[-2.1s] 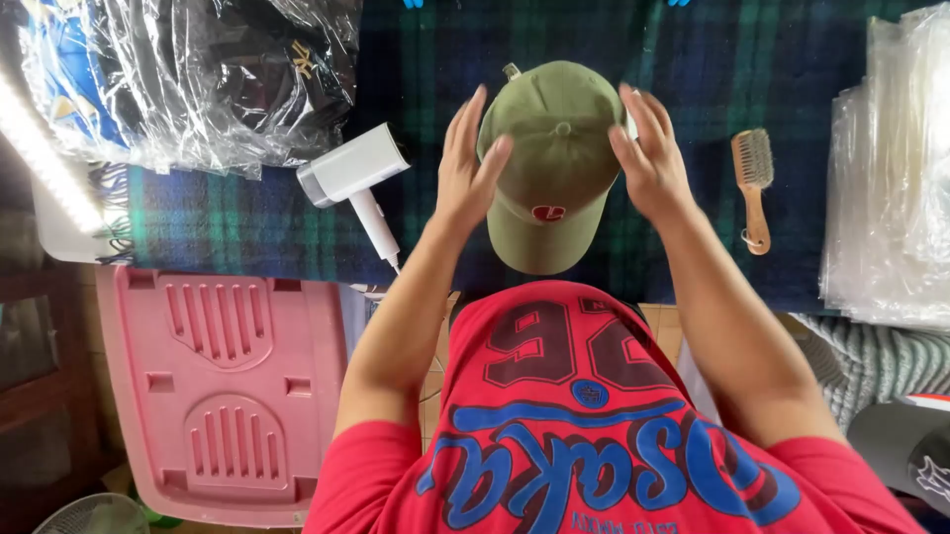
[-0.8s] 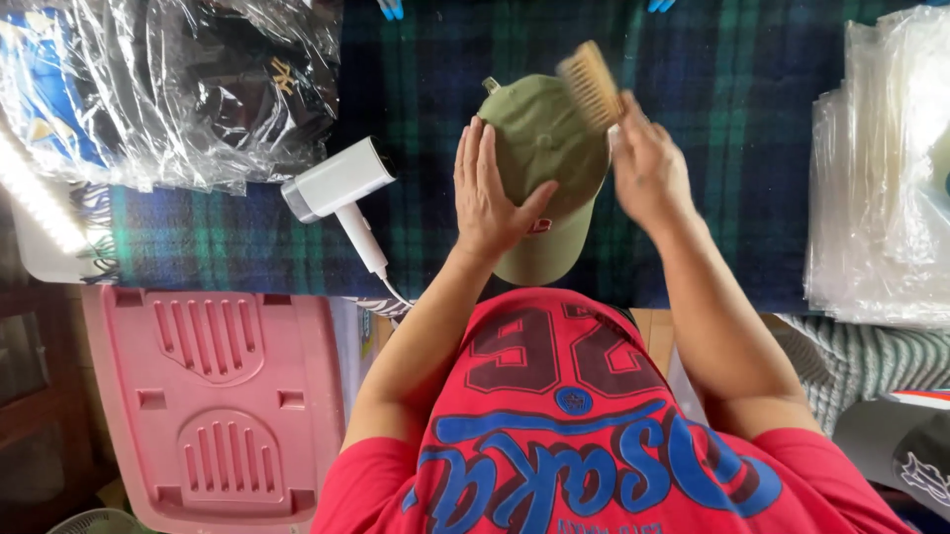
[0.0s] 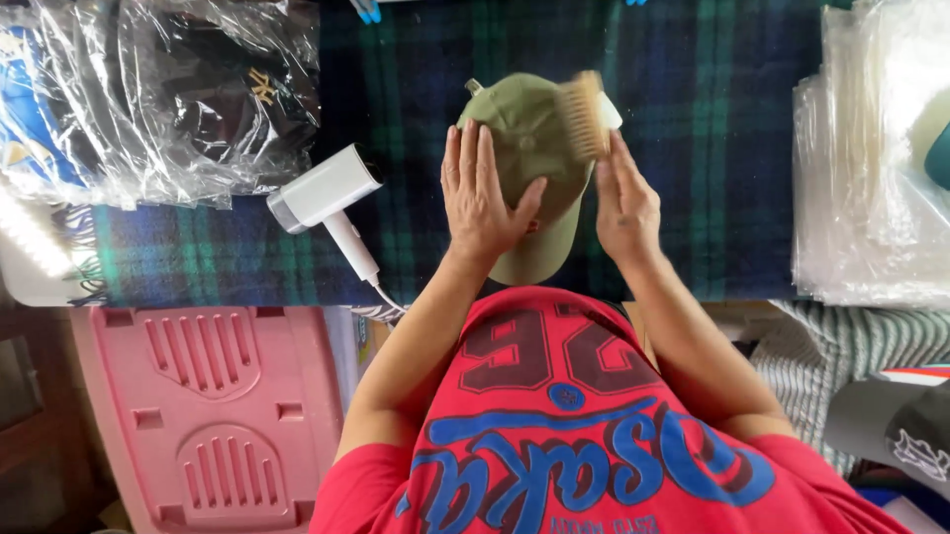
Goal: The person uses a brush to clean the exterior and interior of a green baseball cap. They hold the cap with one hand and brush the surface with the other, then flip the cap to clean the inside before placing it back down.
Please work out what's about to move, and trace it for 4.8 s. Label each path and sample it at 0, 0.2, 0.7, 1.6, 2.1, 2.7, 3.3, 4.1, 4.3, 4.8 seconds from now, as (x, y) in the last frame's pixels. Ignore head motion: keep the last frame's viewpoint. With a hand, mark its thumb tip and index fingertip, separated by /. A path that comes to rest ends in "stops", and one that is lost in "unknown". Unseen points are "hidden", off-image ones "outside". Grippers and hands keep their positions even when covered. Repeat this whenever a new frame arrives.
wooden cleaning brush: (595, 129) (616, 163) (562, 68) (562, 126) (614, 157) (568, 139) (605, 152) (603, 156) (604, 109) (490, 97)
left hand: (547, 179)/(484, 128) (547, 181)/(485, 128) (552, 177)/(488, 123) (555, 178)/(489, 123) (518, 120)/(515, 77) (507, 122)/(508, 79) (515, 162)/(483, 120) (544, 209)/(507, 161) (542, 208)/(504, 161) (510, 133)/(476, 87)
right hand: (603, 168)/(613, 134) (624, 176)/(624, 166) (594, 100)/(590, 80) (582, 161)/(583, 161) (619, 176)/(608, 178) (584, 182)/(590, 149) (621, 197)/(631, 168) (618, 198)/(624, 175) (620, 129)/(622, 118) (519, 206)/(527, 167)

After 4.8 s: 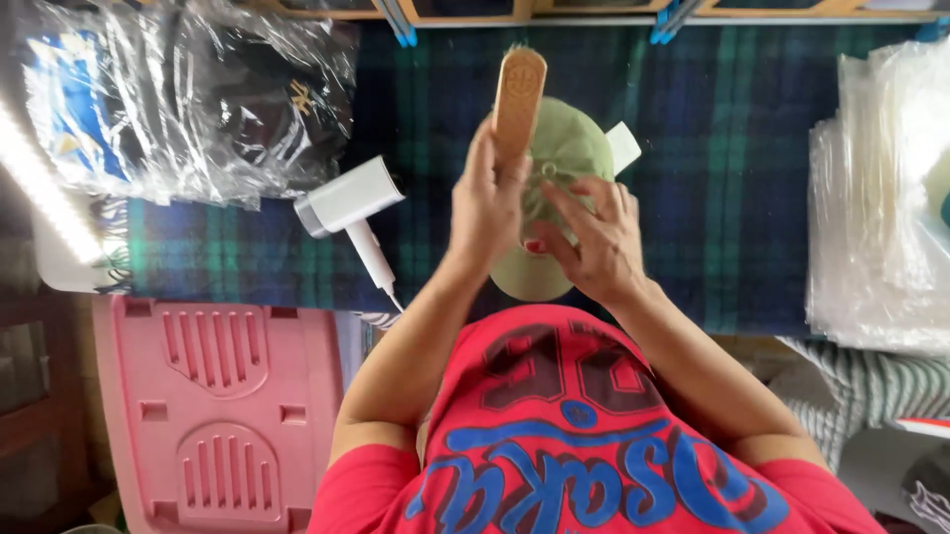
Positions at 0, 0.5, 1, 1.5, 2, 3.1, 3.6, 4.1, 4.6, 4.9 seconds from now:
wooden cleaning brush: (515, 119) (583, 143) (589, 91) (534, 131) (496, 171) (458, 218) (505, 148) (522, 154) (474, 130) (455, 178)
left hand: (530, 153)/(500, 110) (568, 152)/(566, 120) (577, 100)/(569, 72) (518, 157)/(508, 133) (481, 196)/(475, 172) (456, 241)/(445, 223) (493, 189)/(485, 151) (514, 187)/(503, 150) (462, 152)/(458, 137) (448, 202)/(439, 182)
right hand: (536, 224)/(545, 187) (544, 221)/(541, 202) (545, 224)/(543, 206) (573, 164)/(578, 140) (550, 155)/(553, 120) (550, 154)/(554, 116) (562, 169)/(575, 132) (525, 198)/(577, 128) stops

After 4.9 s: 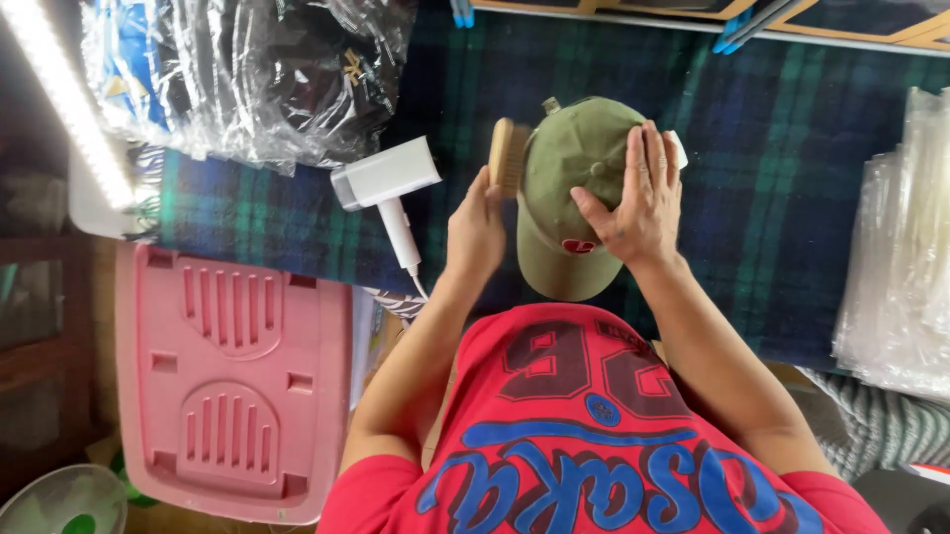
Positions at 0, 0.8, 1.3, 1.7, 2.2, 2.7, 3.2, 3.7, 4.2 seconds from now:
wooden cleaning brush: (503, 166) (620, 136) (650, 118) (611, 60) (661, 83) (547, 126) (631, 102) (619, 106) (583, 151)
left hand: (493, 189)/(485, 167) (587, 161)/(600, 126) (637, 115)/(633, 105) (574, 67)/(581, 70) (633, 95)/(637, 66) (527, 144)/(527, 128) (609, 118)/(608, 123) (591, 135)/(594, 104) (566, 198)/(557, 157)
right hand: (572, 192)/(637, 129) (578, 196)/(620, 172) (583, 193)/(617, 177) (584, 191)/(619, 175) (586, 190)/(618, 176) (583, 195)/(619, 177) (582, 193)/(619, 177) (582, 193)/(620, 176) (608, 175)/(627, 172)

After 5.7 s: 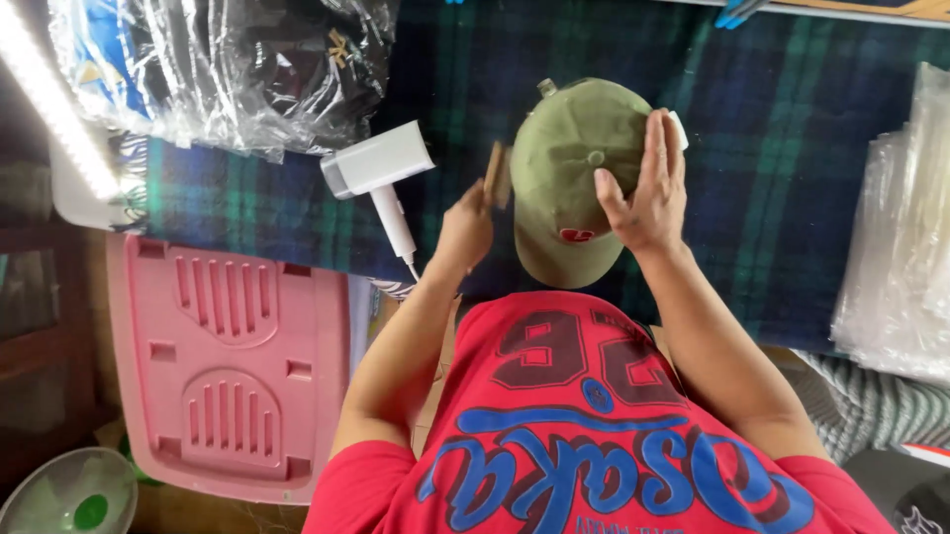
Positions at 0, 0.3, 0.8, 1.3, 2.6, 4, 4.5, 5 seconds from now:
wooden cleaning brush: (494, 182) (500, 170) (526, 107) (551, 133) (698, 105) (647, 144) (643, 139) (665, 128)
left hand: (488, 193)/(485, 177) (498, 199)/(484, 173) (514, 150)/(508, 120) (579, 182)/(547, 161) (612, 81)/(612, 78) (606, 102)/(603, 69) stops
right hand: (598, 174)/(656, 114) (598, 172)/(657, 111) (599, 171)/(657, 112) (564, 221)/(586, 167) (701, 159)/(709, 130) (672, 194)/(685, 158) (680, 181)/(679, 152) (701, 159)/(692, 137)

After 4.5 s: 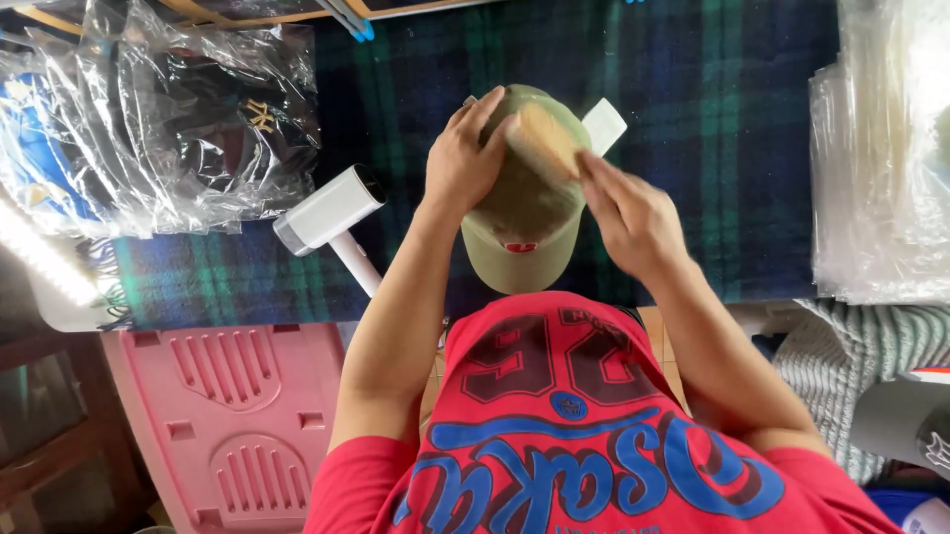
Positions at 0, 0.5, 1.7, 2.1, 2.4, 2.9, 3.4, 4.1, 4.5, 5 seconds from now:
wooden cleaning brush: (555, 148) (576, 131) (576, 209) (527, 265) (488, 318) (474, 280) (539, 297) (634, 244) (610, 262) (641, 228)
left hand: (511, 117)/(502, 89) (516, 120)/(500, 88) (515, 111)/(506, 84) (516, 118)/(502, 103) (484, 128)/(477, 120) (427, 250)/(485, 244) (480, 252)/(488, 252) stops
right hand: (599, 183)/(594, 152) (615, 156)/(607, 133) (607, 242)/(612, 234) (549, 291)/(552, 283) (514, 320)/(533, 310) (502, 293)/(526, 288) (577, 300)/(580, 288) (642, 259)/(662, 259) (628, 271)/(648, 269) (645, 251)/(664, 248)

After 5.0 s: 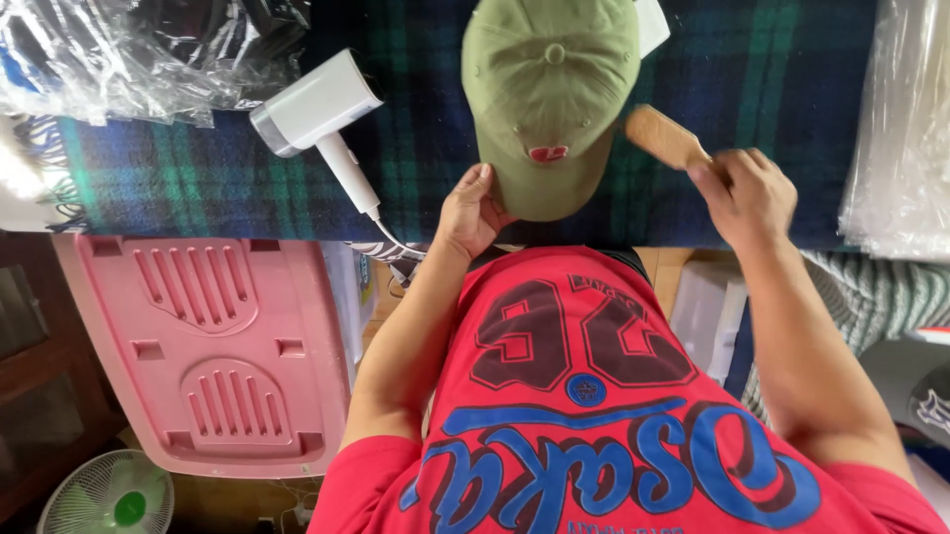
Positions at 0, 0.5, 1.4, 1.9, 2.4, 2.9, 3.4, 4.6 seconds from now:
wooden cleaning brush: (675, 145) (499, 200) (610, 163) (651, 147) (669, 55) (592, 109) (637, 155) (603, 58)
left hand: (484, 168)/(492, 167) (431, 167)/(492, 173) (492, 178)/(494, 179) (491, 178)/(494, 180) (493, 179)/(495, 183) (492, 180)/(495, 183) (491, 178)/(494, 181) (520, 82)/(477, 23)
right hand: (677, 172)/(697, 170) (537, 212)/(523, 190) (647, 165)/(663, 156) (671, 164)/(687, 150) (688, 102)/(712, 103) (630, 143)/(644, 141) (666, 161)/(688, 150) (646, 112)/(658, 67)

